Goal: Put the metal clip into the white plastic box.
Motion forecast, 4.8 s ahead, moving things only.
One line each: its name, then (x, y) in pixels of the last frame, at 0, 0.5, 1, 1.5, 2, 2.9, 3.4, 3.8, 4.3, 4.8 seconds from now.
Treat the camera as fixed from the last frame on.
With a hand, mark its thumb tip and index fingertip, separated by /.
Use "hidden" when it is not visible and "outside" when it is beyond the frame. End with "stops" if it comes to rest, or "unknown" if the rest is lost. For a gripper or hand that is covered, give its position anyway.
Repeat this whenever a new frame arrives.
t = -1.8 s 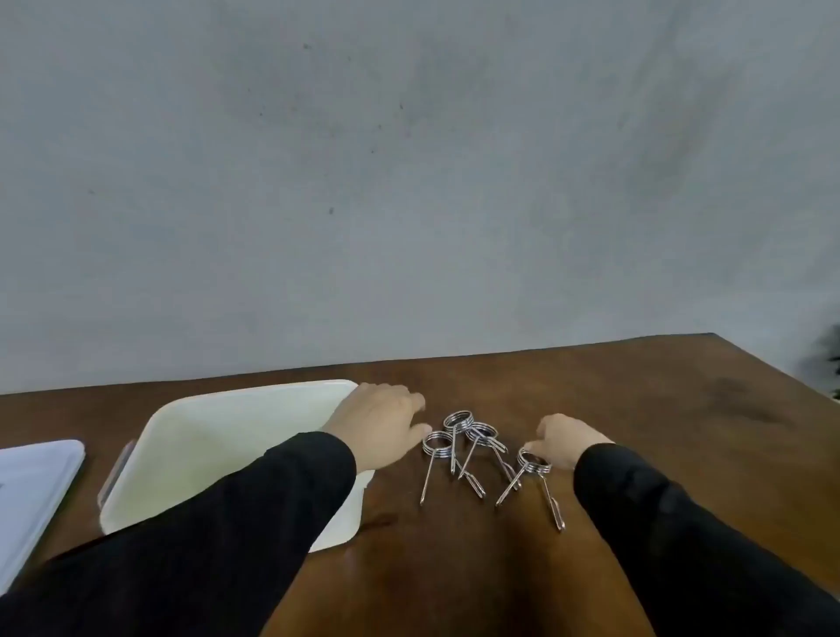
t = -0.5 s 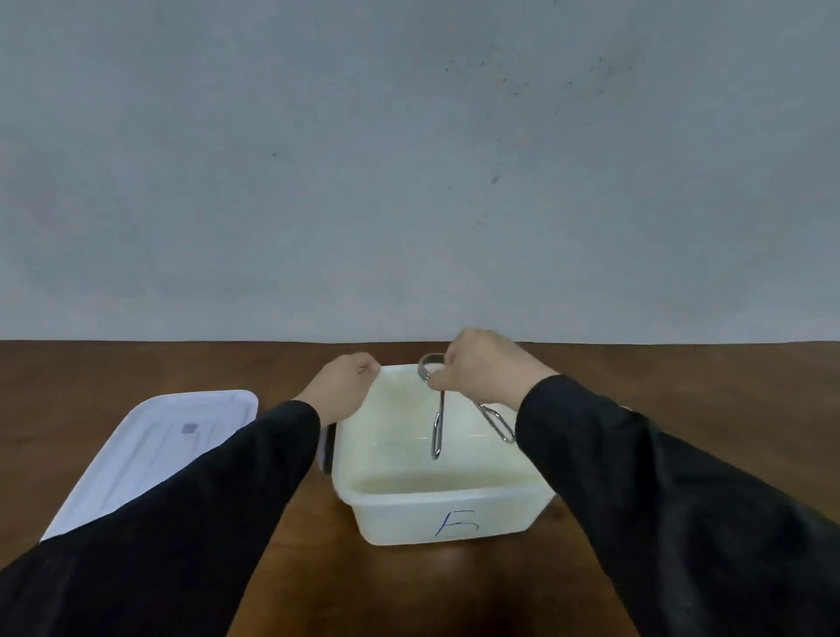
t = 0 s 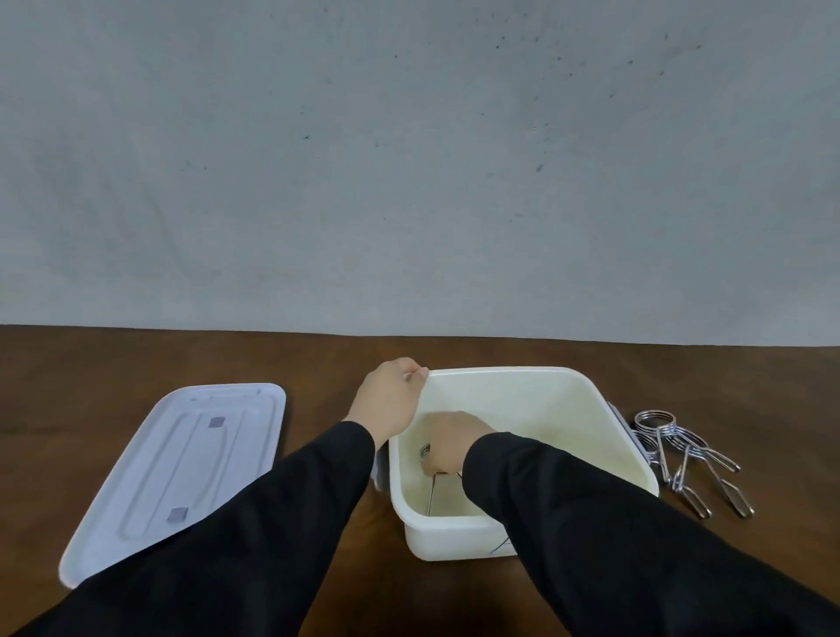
metal spring clip: (663, 432) (663, 432) (663, 432) (655, 429) (634, 304) (427, 463) stops
metal spring clip: (693, 454) (693, 454) (693, 454) (693, 454) (693, 454) (693, 454) (693, 454) (693, 454) (681, 457) (607, 332)
right hand: (432, 461)/(432, 446) (437, 406)/(460, 422) (653, 426)/(663, 410) (653, 429)/(662, 434) (625, 297)/(629, 305) (414, 459)/(423, 440) (418, 409)/(443, 426) (647, 378)/(657, 385) (670, 455)/(689, 466) (595, 326)/(612, 341)

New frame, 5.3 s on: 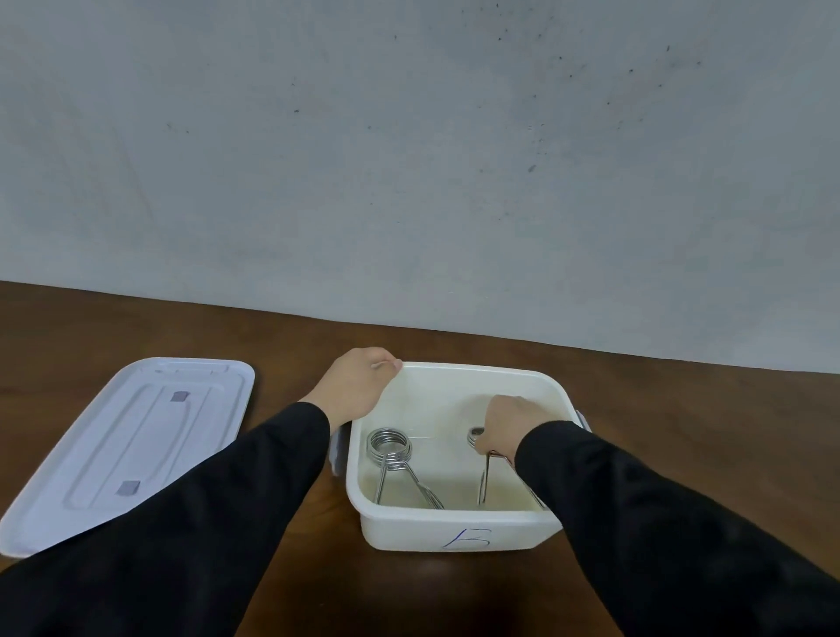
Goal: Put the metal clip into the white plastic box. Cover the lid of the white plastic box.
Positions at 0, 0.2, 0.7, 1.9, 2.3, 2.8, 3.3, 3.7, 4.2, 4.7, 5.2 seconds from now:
metal spring clip: (610, 463) (610, 463) hidden (625, 382) (498, 425) (492, 457) stops
white plastic box lid: (142, 440) (142, 440) (142, 440) (142, 440) (142, 440) (142, 440) (142, 440) (142, 440) (139, 445) (404, 251) (504, 305)
left hand: (396, 357)/(399, 371) (396, 359)/(399, 372) (395, 356)/(399, 368) (397, 358)/(400, 370) (397, 358)/(400, 369) (396, 358)/(400, 369) (398, 354)/(401, 364) (277, 388)/(257, 391) (214, 468)/(215, 462) (337, 255)/(316, 275) (404, 193)/(382, 214)
right hand: (479, 436)/(499, 439) (479, 441)/(492, 442) (551, 324)/(557, 360) (615, 370)/(634, 395) (491, 412)/(518, 426) (487, 445)/(502, 443) (477, 411)/(510, 422) (359, 385)/(402, 414) (294, 439)/(319, 458) (459, 294)/(508, 235) (624, 294)/(612, 311)

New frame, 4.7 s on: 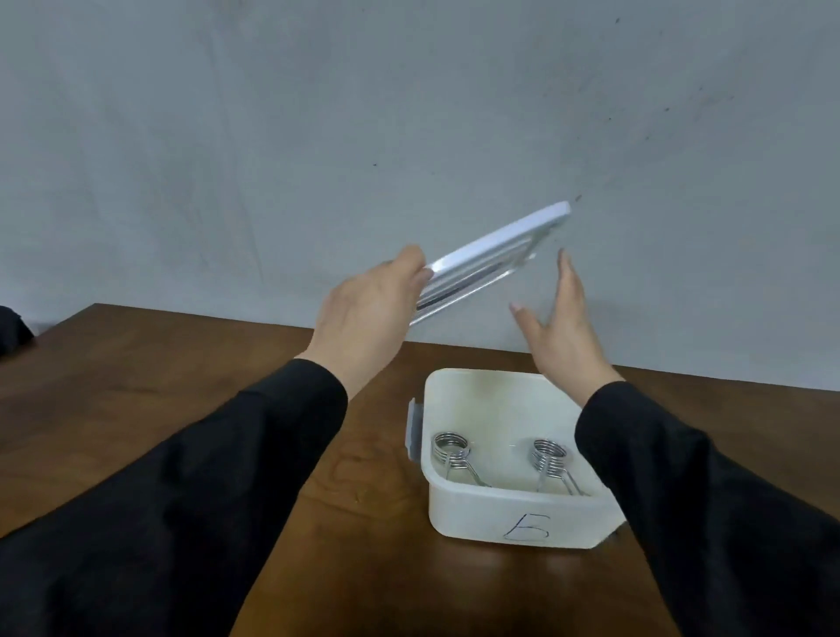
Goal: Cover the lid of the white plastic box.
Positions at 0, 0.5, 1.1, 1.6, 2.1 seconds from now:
white plastic box lid: (472, 267) (560, 311) (539, 420) (543, 427) (544, 427)
left hand: (423, 270)/(406, 286) (472, 222)/(453, 240) (446, 364)/(443, 359) (475, 415)/(431, 395) (451, 412)/(424, 379)
right hand: (516, 304)/(557, 254) (666, 301)/(658, 318) (628, 422)/(646, 458) (631, 432)/(633, 432) (628, 435)/(624, 410)

